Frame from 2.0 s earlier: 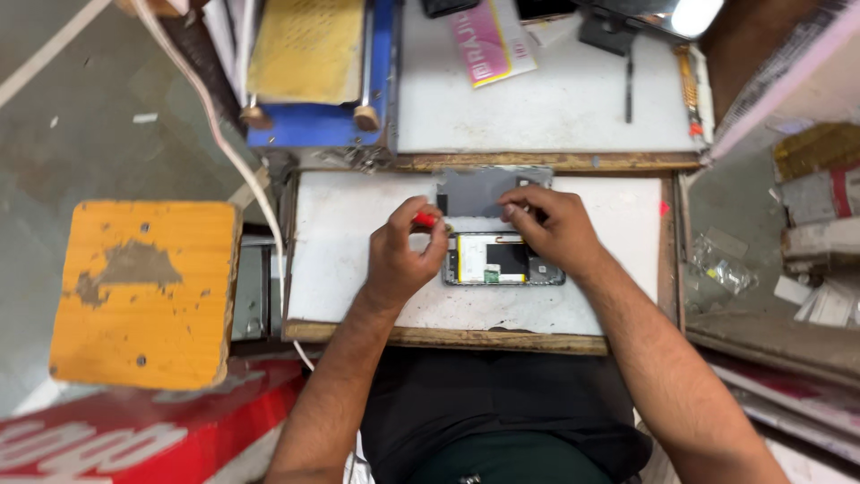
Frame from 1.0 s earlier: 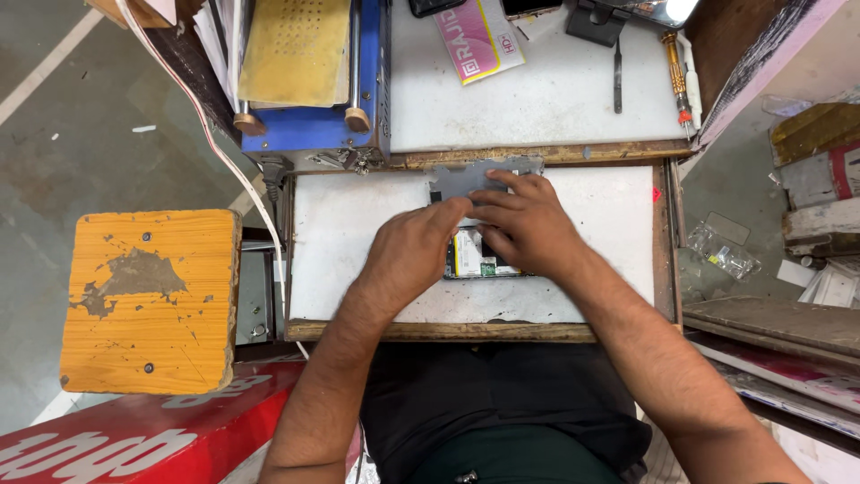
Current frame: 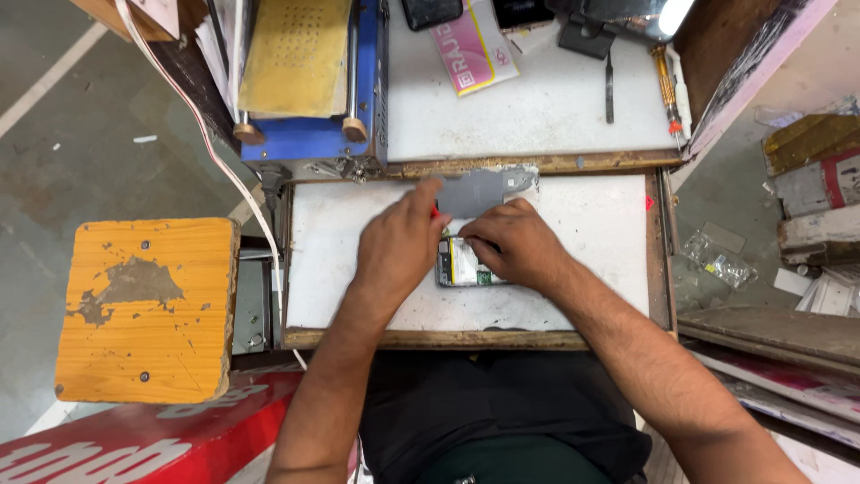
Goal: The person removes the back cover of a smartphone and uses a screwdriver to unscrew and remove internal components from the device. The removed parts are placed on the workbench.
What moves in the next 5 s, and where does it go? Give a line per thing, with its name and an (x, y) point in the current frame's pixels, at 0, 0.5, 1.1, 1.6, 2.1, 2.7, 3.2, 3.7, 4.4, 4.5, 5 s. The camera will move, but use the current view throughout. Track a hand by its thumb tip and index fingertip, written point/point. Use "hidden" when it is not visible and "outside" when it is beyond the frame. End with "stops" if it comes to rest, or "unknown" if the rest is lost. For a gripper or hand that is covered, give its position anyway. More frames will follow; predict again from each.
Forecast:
red-handled screwdriver: (435, 214) (437, 215) (407, 214) (392, 218) (411, 208) (434, 204) (395, 210) (416, 229) (428, 226) stops
gray phone back cover: (485, 190) (485, 190) (485, 190) (485, 190) (485, 190) (479, 212) (480, 211) (478, 211) (474, 211) stops
left hand: (448, 219)/(434, 185) (450, 217)/(432, 187) (427, 210)/(408, 185) (410, 208)/(385, 187) (428, 203)/(412, 173) (451, 210)/(429, 216) (403, 213)/(405, 200) (435, 227)/(419, 208) (452, 232)/(426, 214) (449, 229)/(423, 209) (444, 233)/(430, 208)
right hand: (471, 245)/(464, 236) (464, 249)/(459, 237) (462, 247)/(457, 236) (458, 240)/(454, 231) (459, 236)/(450, 223) (492, 204)/(495, 197) (497, 204)/(490, 198) (501, 207)/(488, 206) (493, 211)/(483, 211) (491, 217)/(480, 216) (489, 225)/(481, 225)

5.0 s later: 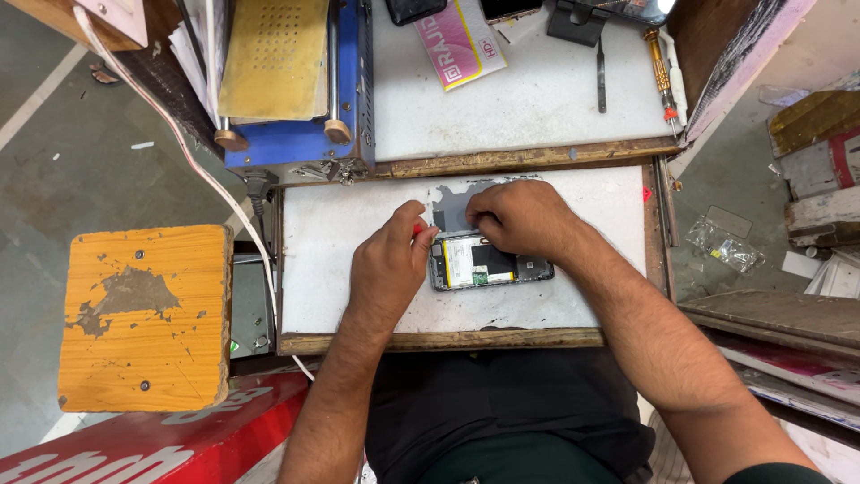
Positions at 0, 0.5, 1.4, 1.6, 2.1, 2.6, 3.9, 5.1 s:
red-handled screwdriver: (419, 229) (420, 233) (424, 230) (418, 220) (413, 220) (415, 221) (420, 253) (426, 240)
gray phone back cover: (465, 204) (470, 206) (485, 196) stops
left hand: (437, 232)/(420, 207) (433, 235)/(425, 212) (432, 235)/(437, 207) (429, 226)/(411, 194) (430, 228)/(406, 201) (431, 225)/(407, 205) (428, 256)/(422, 234) (440, 244)/(417, 219)
right hand: (483, 222)/(476, 221) (495, 222)/(488, 222) (474, 230)/(461, 225) (460, 243)/(452, 233) (456, 239)/(451, 228) (452, 246)/(448, 233) (450, 241)/(448, 231) (487, 220)/(477, 212)

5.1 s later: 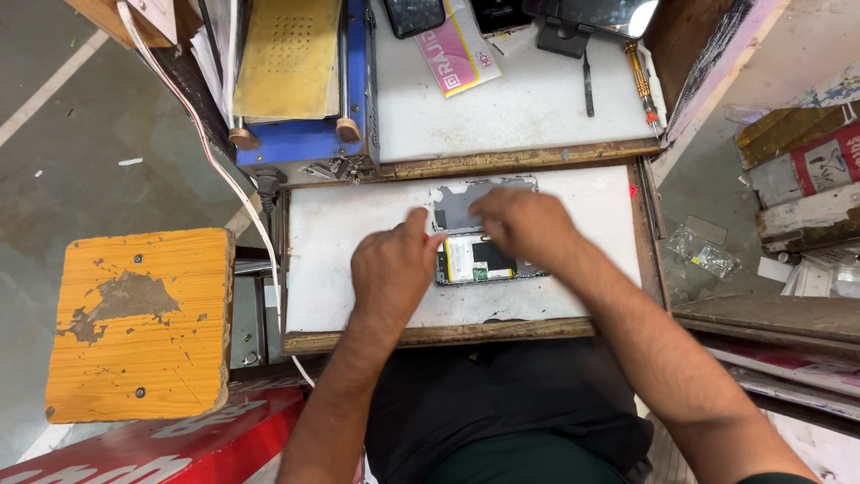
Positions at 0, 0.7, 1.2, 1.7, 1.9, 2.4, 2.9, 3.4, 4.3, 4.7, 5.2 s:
opened smartphone: (490, 258) (513, 249) (505, 251) (481, 270) stops
left hand: (442, 242)/(419, 217) (425, 249)/(413, 223) (428, 252)/(426, 232) (437, 246)/(418, 221) (439, 240)/(418, 229) (436, 249)/(431, 227) (435, 242)/(424, 218) (436, 244)/(424, 220) (451, 248)/(446, 227) (451, 242)/(443, 211) (434, 234)/(413, 216)
right hand: (486, 218)/(476, 211) (458, 259)/(451, 247) (458, 252)/(451, 241) (455, 252)/(451, 244) (454, 249)/(451, 239) (456, 247)/(446, 240) (455, 244)/(442, 237) (457, 243)/(444, 237) (460, 254)/(449, 243) (460, 256)/(453, 245) (452, 263)/(446, 249)

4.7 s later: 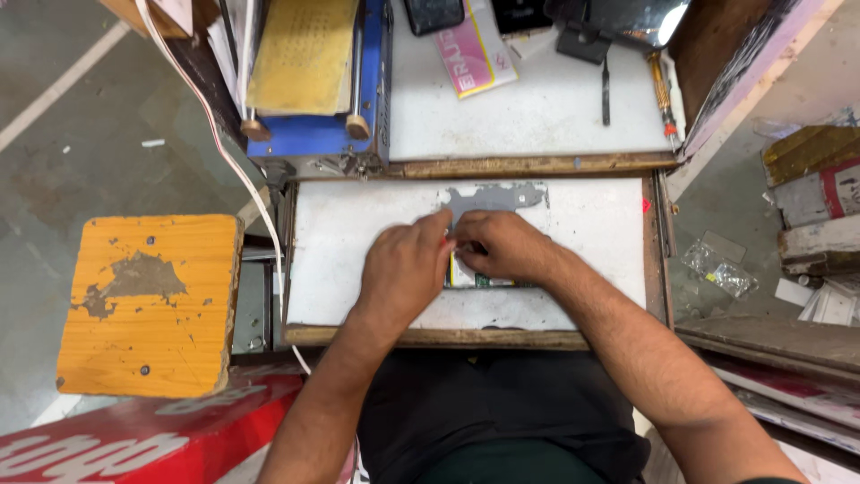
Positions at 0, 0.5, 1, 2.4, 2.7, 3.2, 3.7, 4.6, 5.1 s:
red-handled screwdriver: (443, 245) (419, 239) (412, 245) (429, 243) (418, 241) (410, 253) (413, 258) (417, 258) (420, 258)
left hand: (454, 245)/(447, 214) (438, 236)/(418, 217) (431, 241)/(410, 220) (444, 246)/(423, 221) (437, 239)/(422, 219) (432, 252)/(413, 232) (434, 256)/(414, 234) (439, 272)/(443, 246) (436, 259)/(420, 233)
right hand: (463, 259)/(457, 247) (455, 265)/(450, 251) (447, 258)/(449, 242) (474, 218)/(470, 212) (467, 231)/(462, 223) (458, 244)/(452, 236) (459, 242)/(453, 232) (456, 262)/(448, 248) (454, 273)/(444, 260)

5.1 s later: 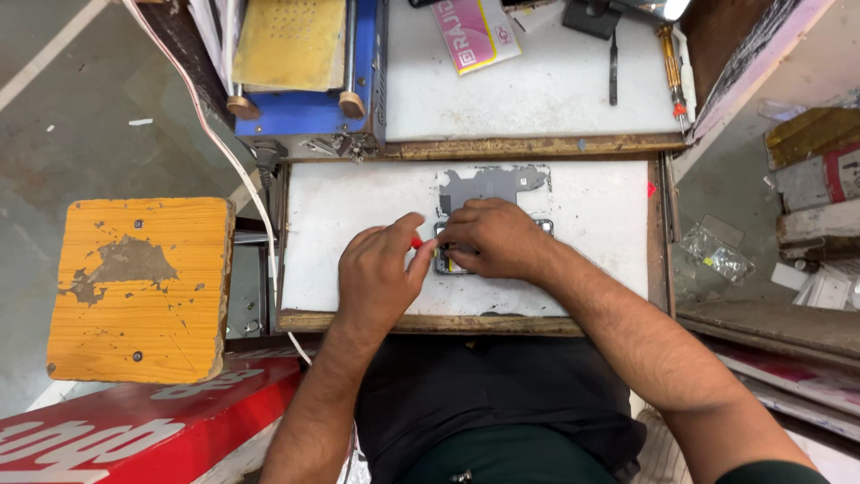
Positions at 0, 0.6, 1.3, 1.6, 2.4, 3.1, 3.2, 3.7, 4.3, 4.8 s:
red-handled screwdriver: (418, 243) (418, 246) (428, 251) (427, 249) (374, 251) (362, 248) stops
opened smartphone: (484, 255) (486, 255) (487, 255) (485, 256) (505, 245) (506, 246) (505, 246) (496, 246) (498, 247) (507, 248)
left hand: (435, 245)/(419, 217) (432, 250)/(420, 221) (433, 256)/(433, 229) (431, 256)/(430, 231) (382, 236)/(363, 230) (358, 225)/(342, 221) (361, 225)/(344, 223) (360, 226)/(342, 223) (355, 220)/(339, 215) (353, 222)/(338, 219)
right hand: (453, 258)/(443, 245) (451, 259)/(443, 244) (451, 258)/(445, 240) (452, 258)/(449, 241) (445, 264)/(448, 262) (450, 256)/(446, 251) (451, 256)/(447, 250) (452, 262)/(448, 253) (456, 277)/(448, 264) (456, 265)/(446, 241)

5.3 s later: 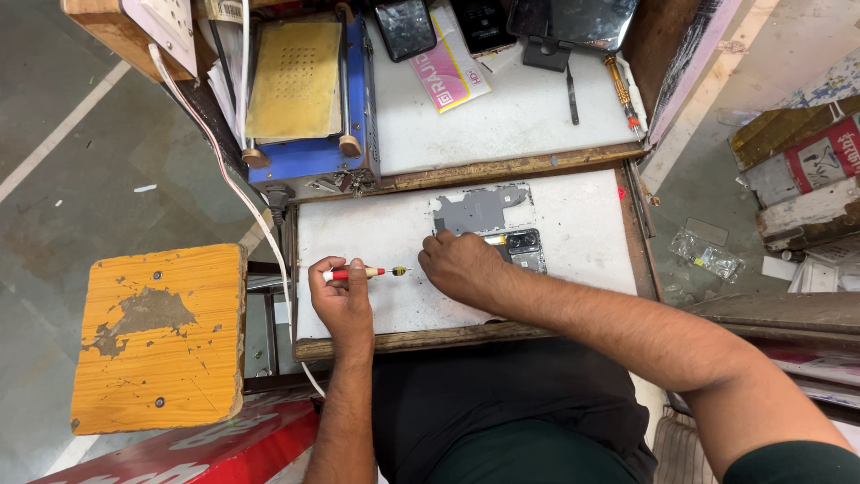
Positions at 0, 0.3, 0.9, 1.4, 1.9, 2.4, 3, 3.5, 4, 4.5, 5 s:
red-handled screwdriver: (363, 273) (363, 273) (403, 285) (427, 284) (430, 280) (430, 276) (431, 278) (412, 282) (390, 283) (396, 281) (465, 275)
left hand: (357, 255)/(342, 254) (359, 255)/(344, 254) (417, 277)/(398, 267) (439, 287)/(434, 268) (449, 282)/(426, 268) (444, 284)/(433, 258) (444, 282)/(424, 257) (421, 277)/(403, 273) (391, 271)/(377, 264) (399, 270)/(387, 262) (478, 278)/(462, 274)
right hand: (452, 271)/(445, 258) (450, 268)/(441, 251) (477, 199)/(480, 194) (493, 181)/(487, 178) (497, 177)/(487, 175) (468, 265)/(462, 256) (467, 299)/(460, 284) (456, 299)/(451, 277) (527, 257)/(523, 239) (525, 272)/(505, 252) (522, 266)/(508, 252)

